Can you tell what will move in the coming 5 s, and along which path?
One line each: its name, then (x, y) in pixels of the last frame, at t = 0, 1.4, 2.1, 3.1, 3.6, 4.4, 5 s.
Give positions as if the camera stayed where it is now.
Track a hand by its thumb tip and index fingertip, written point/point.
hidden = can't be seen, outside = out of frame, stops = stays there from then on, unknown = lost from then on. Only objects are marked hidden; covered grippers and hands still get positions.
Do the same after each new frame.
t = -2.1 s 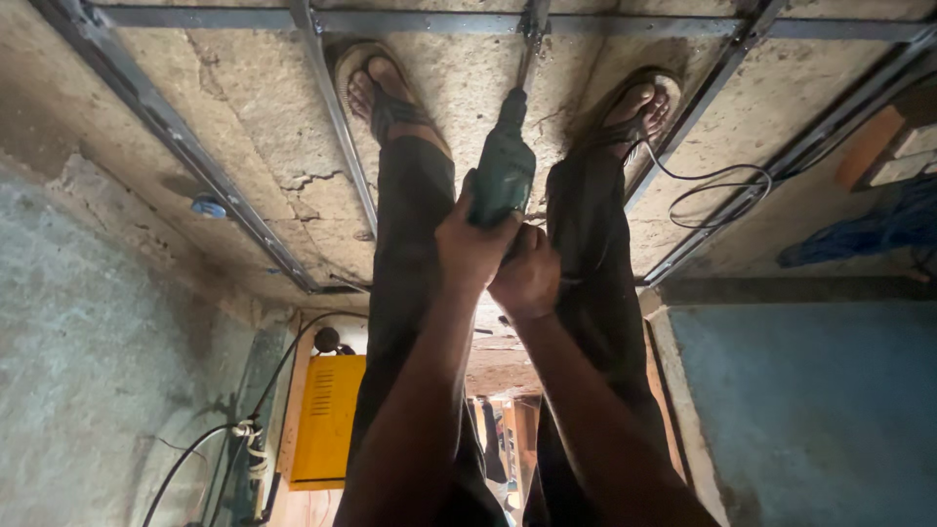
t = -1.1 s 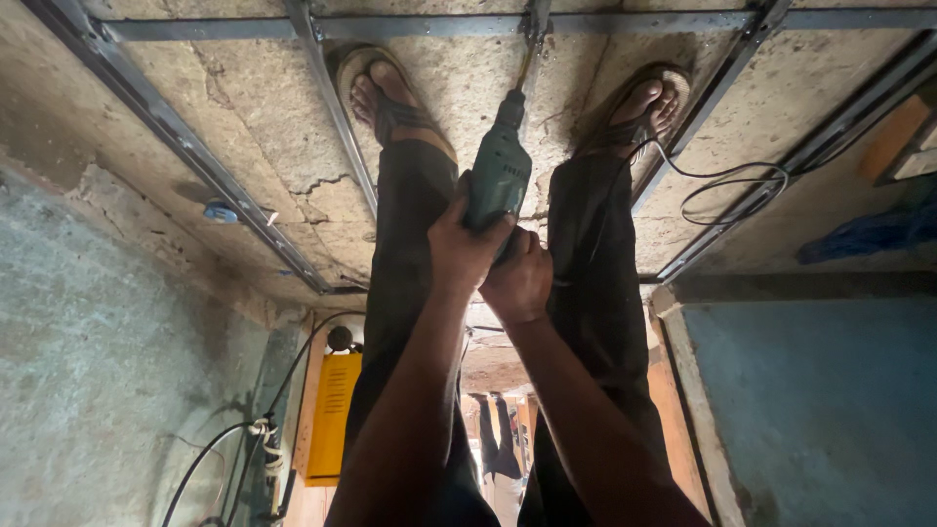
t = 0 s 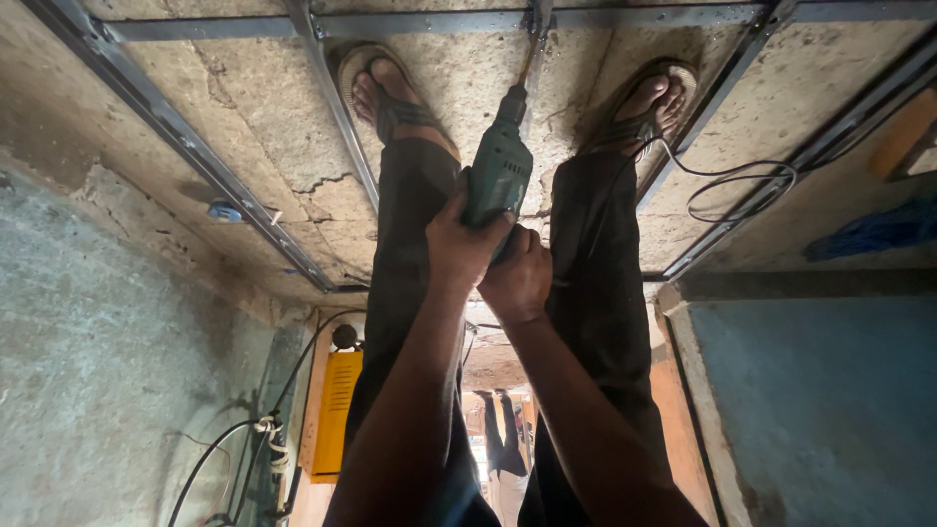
green corded electric drill: (502, 167) (518, 152) (513, 148) (508, 147) (508, 150) (507, 147) (500, 146)
left hand: (508, 213)/(468, 173) (538, 194)/(479, 157) (541, 189)/(478, 148) (538, 183)/(481, 148) (537, 181)/(486, 152) (532, 172)/(492, 148) (525, 177)/(498, 149)
right hand: (475, 245)/(507, 228) (506, 239)/(540, 224) (504, 246)/(532, 214) (508, 244)/(534, 208) (512, 237)/(535, 206) (515, 234)/(549, 186) (530, 234)/(546, 195)

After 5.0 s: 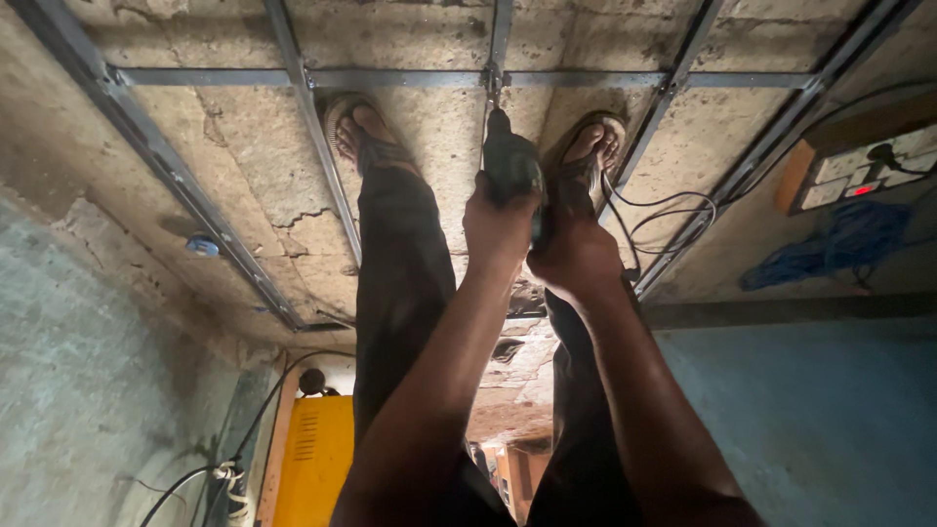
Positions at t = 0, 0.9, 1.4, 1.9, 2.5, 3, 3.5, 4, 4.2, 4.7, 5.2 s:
green corded electric drill: (511, 164) (510, 158) (509, 156) (509, 145) (506, 142) (510, 144) (512, 145) (510, 148) (510, 147) (505, 150) (498, 145)
left hand: (536, 188)/(509, 166) (540, 188)/(504, 165) (540, 188)/(508, 166) (540, 171)/(490, 150) (534, 169)/(495, 152) (537, 164)/(493, 147) (541, 167)/(491, 144) (539, 166)/(503, 150) (537, 165)/(502, 149) (528, 169)/(502, 151) (513, 166)/(503, 155)
right hand: (535, 242)/(548, 209) (531, 233)/(555, 186) (532, 219)/(549, 189) (521, 212)/(546, 195) (512, 213)/(543, 188) (512, 209)/(544, 183) (522, 210)/(549, 197) (524, 211)/(552, 195) (520, 210)/(551, 198) (530, 213)/(550, 190) (550, 203)/(556, 179)

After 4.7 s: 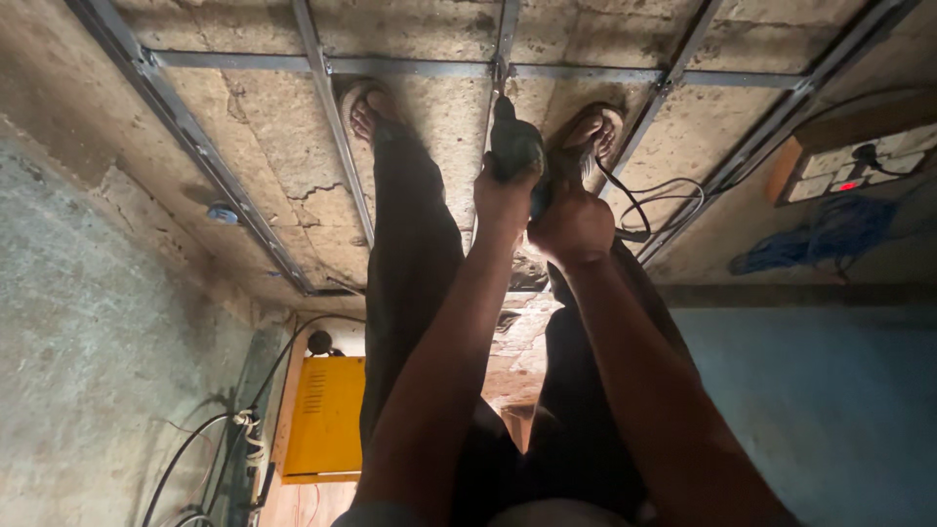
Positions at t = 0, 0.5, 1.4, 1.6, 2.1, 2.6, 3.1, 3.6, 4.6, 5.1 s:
green corded electric drill: (515, 146) (510, 142) (441, 183) (440, 155) (444, 152) (521, 160) (549, 142) (543, 145) (545, 135) (543, 136)
left hand: (536, 164)/(512, 147) (522, 161)/(513, 151) (454, 163)/(447, 161) (437, 152)/(431, 148) (444, 148)/(436, 141) (533, 154)/(517, 148) (564, 156)/(554, 133) (559, 159)/(553, 140) (554, 148)/(544, 125) (549, 152)/(543, 130)
right hand: (537, 204)/(556, 184) (555, 196)/(561, 175) (474, 246)/(474, 211) (462, 239)/(471, 202) (460, 236)/(475, 199) (535, 210)/(552, 203) (548, 215)/(569, 182) (550, 220)/(575, 182) (558, 201)/(578, 166) (564, 205)/(576, 178)

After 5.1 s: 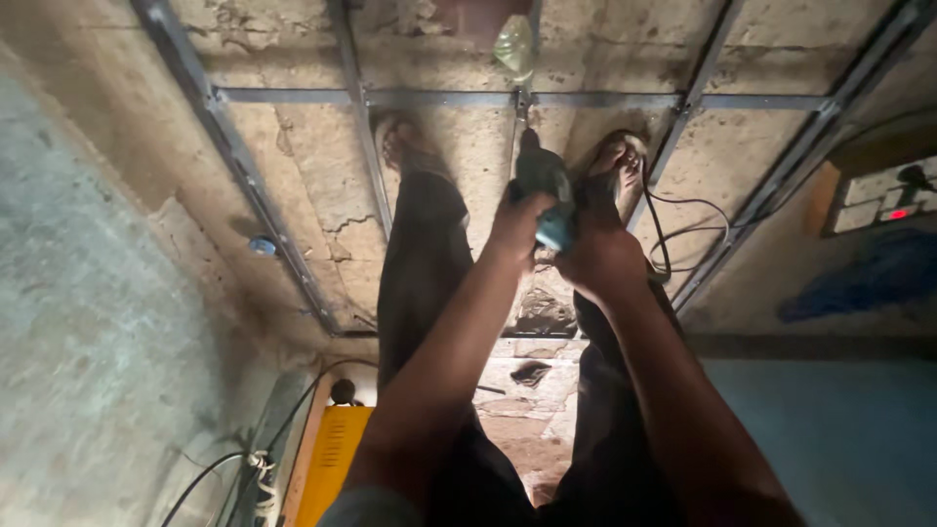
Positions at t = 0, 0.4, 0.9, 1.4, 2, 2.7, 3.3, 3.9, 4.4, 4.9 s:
green corded electric drill: (543, 186) (535, 263) (451, 260) (388, 229) (367, 195) stops
left hand: (549, 201)/(545, 180) (530, 248)/(535, 239) (447, 238)/(459, 233) (395, 225)/(418, 224) (379, 213)/(373, 187) (371, 209)/(366, 181) stops
right hand: (565, 250)/(577, 224) (566, 340)/(585, 276) (494, 323)/(498, 287) (406, 300)/(417, 268) (387, 265)/(397, 249) (381, 258)/(389, 236) stops

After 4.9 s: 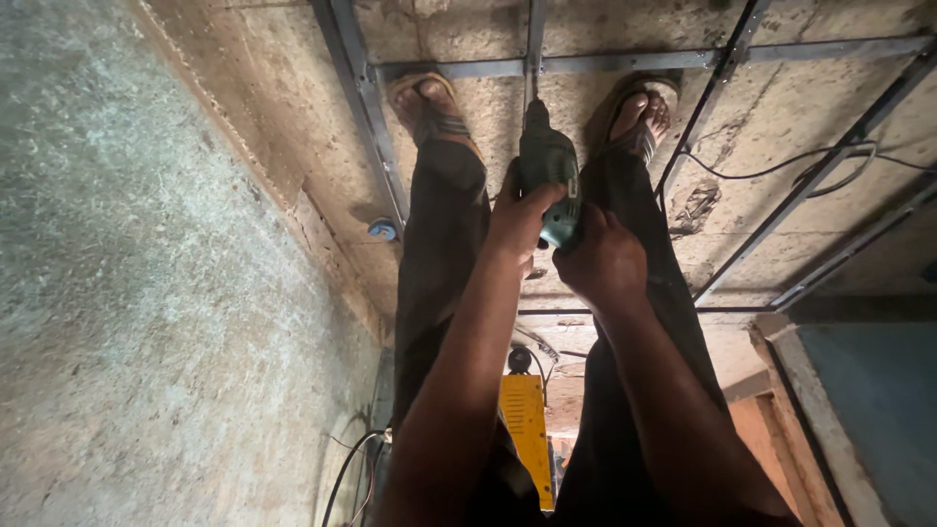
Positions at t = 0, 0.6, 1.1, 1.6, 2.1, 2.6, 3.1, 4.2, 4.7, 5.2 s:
green corded electric drill: (549, 168) (550, 166) (560, 169) (557, 164) (556, 165) (557, 153) (557, 161) (554, 164) (557, 157) (543, 148)
left hand: (556, 185)/(545, 159) (557, 187)/(548, 163) (568, 177)/(542, 143) (564, 176)/(551, 146) (567, 179)/(554, 151) (562, 173)/(542, 149) (565, 173)/(549, 157) (571, 175)/(543, 154) (577, 170)/(529, 149) (570, 167)/(540, 152)
right hand: (569, 235)/(580, 212) (570, 240)/(583, 213) (577, 229)/(587, 214) (575, 233)/(591, 211) (578, 230)/(590, 207) (580, 231)/(597, 205) (582, 224)/(592, 189) (592, 216)/(590, 183) (586, 212)/(592, 185) (571, 213)/(582, 196)

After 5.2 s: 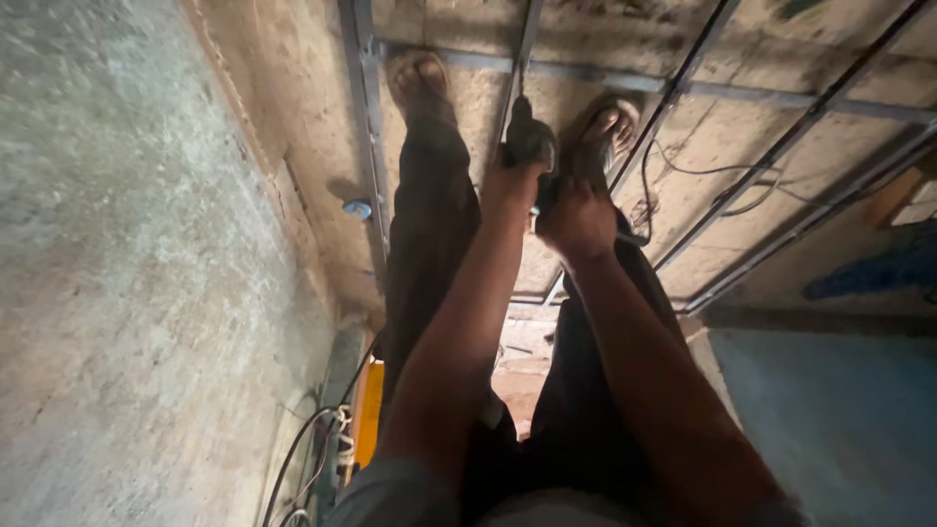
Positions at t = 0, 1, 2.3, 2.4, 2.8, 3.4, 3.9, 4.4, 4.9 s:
right hand: (549, 203)/(559, 190) (552, 187)/(563, 171) (553, 192)/(565, 193) (554, 190)/(565, 195) (553, 199)/(565, 187) stops

